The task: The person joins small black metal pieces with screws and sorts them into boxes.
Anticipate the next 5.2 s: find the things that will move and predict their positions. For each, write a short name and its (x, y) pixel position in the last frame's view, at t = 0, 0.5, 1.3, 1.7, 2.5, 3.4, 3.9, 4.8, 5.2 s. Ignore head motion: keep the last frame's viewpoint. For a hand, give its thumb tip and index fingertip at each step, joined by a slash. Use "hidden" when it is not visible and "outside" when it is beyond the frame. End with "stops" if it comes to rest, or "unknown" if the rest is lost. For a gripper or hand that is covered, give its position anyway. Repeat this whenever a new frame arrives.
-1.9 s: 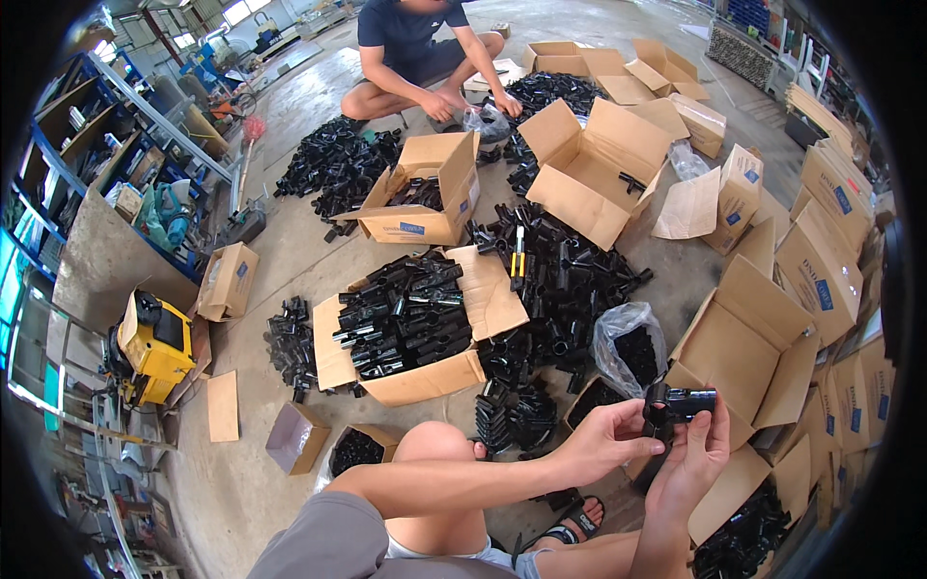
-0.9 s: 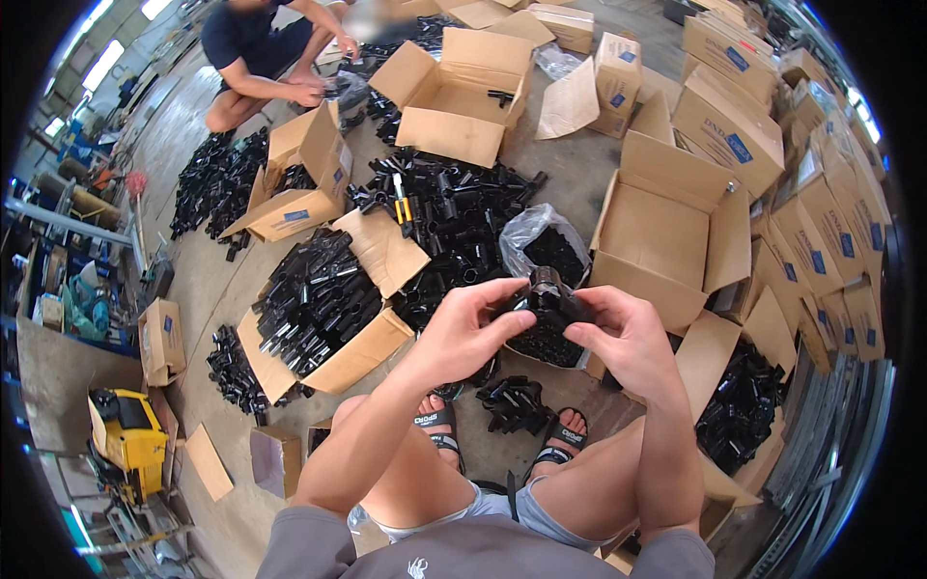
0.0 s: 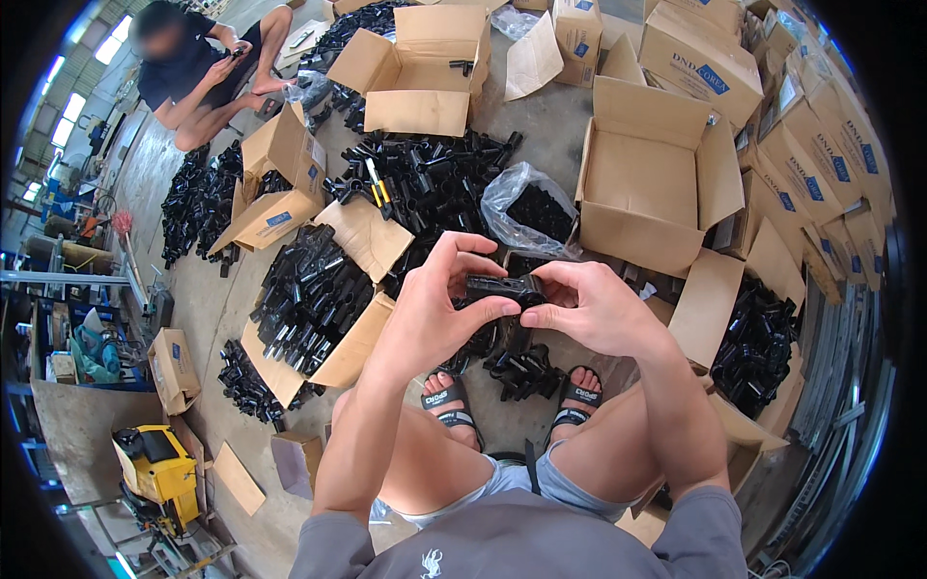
black metal pipe joint: (504, 289) (517, 269) (519, 276) (530, 253) (521, 286) (467, 260) (493, 251) (497, 264) (511, 286)
small black screw: hidden hidden hidden hidden hidden hidden hidden (526, 217) (531, 261)
left hand: (510, 306)/(492, 252) (522, 303)/(500, 250) (524, 304)/(527, 279) (513, 273)/(530, 258) (543, 331)/(546, 307) (491, 285)/(493, 273) (517, 276)/(516, 263) (519, 300)/(507, 277) (534, 332)/(517, 312)
right hand: (523, 318)/(531, 297) (531, 295)/(528, 286) (536, 272)/(538, 255) (563, 253)/(561, 240) (537, 296)/(543, 277) (540, 216)/(542, 210) (538, 204)/(537, 198) (534, 213)/(534, 209) (542, 258)/(548, 255)

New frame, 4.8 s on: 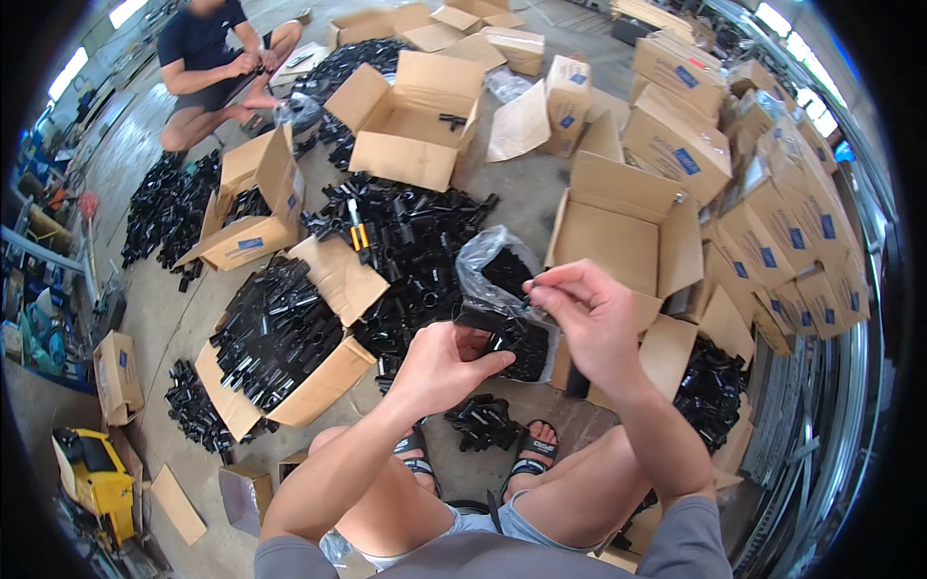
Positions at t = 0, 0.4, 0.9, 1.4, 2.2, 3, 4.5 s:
black metal pipe joint: (490, 324) (505, 346) (514, 334) (532, 340) (529, 325) (478, 287) (480, 274)
small black screw: (529, 287) (530, 326) (528, 323) (546, 326) hidden hidden hidden
left hand: (509, 358)/(496, 336) (524, 388)/(506, 369) (523, 375)/(508, 355) (536, 381)/(518, 364) (540, 361)/(522, 357) (461, 289)/(479, 291) (464, 280)/(465, 255)
right hand: (537, 284)/(536, 279) (540, 324)/(544, 321) (539, 332)/(536, 320) (555, 325)/(551, 323) (538, 338)/(535, 319) (529, 316)/(531, 316) (535, 284)/(533, 267)

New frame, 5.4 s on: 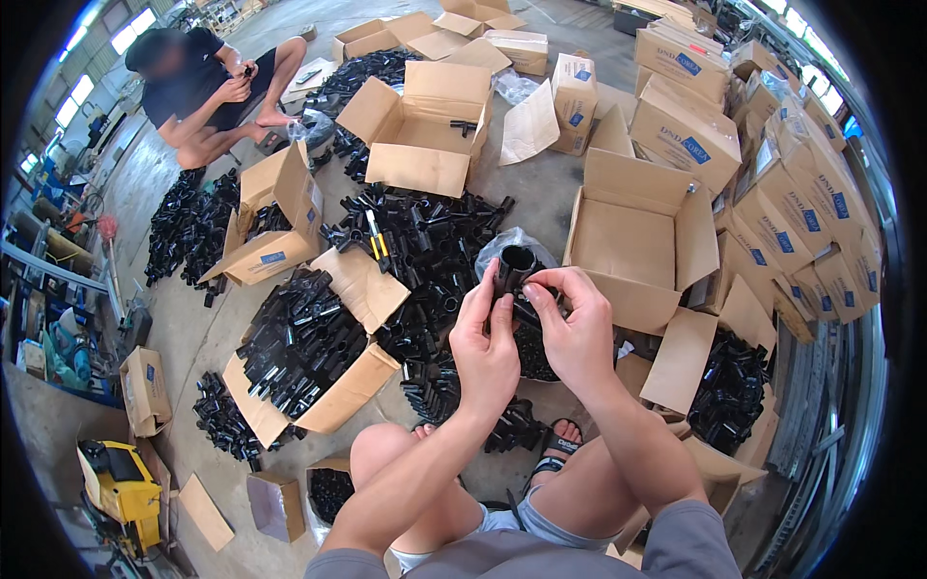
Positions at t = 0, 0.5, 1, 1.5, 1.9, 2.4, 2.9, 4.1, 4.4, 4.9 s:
black metal pipe joint: (514, 275) (535, 273) (526, 276) (527, 277) (525, 277) (525, 275) (526, 276) (525, 280) (513, 288) (527, 288)

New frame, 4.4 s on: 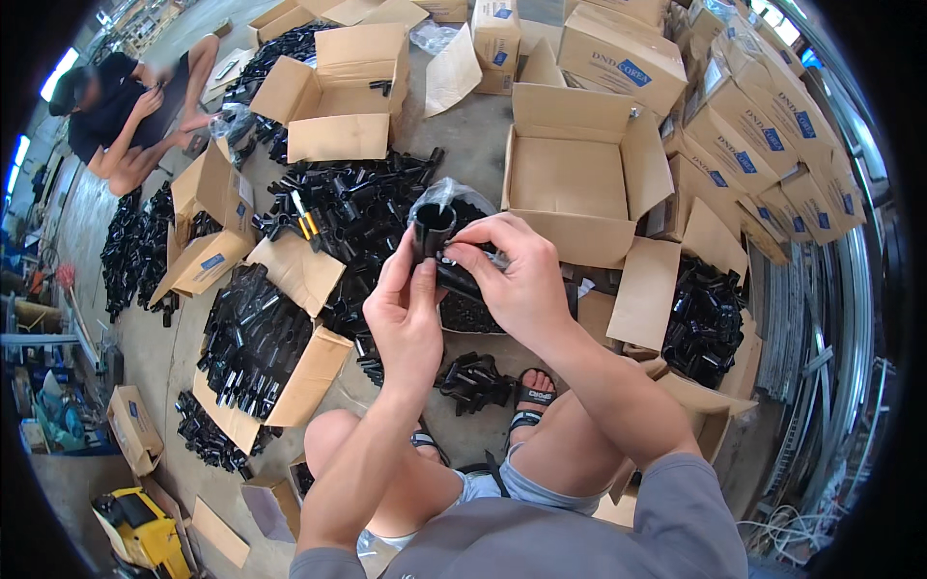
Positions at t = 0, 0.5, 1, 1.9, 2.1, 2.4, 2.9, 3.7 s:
black metal pipe joint: (437, 243) (454, 241) (455, 237) (456, 238) (456, 239) (455, 235) (459, 231) (450, 236)
small metal nut: (445, 259) (458, 254) (461, 253) (462, 255) (462, 250) (462, 256) (466, 249) hidden
left hand: (434, 263)/(422, 227) (443, 262)/(431, 223) (444, 262)/(432, 223) (447, 261)/(433, 222) (446, 264)/(434, 224) (446, 263)/(433, 222) (450, 259)/(435, 215) (454, 257)/(439, 212)
right hand: (463, 249)/(469, 241) (470, 254)/(475, 239) (472, 251)/(479, 238) (474, 249)/(478, 237) (472, 248)/(475, 239) (472, 254)/(477, 241) (472, 249)/(482, 233) (483, 255)/(480, 237)

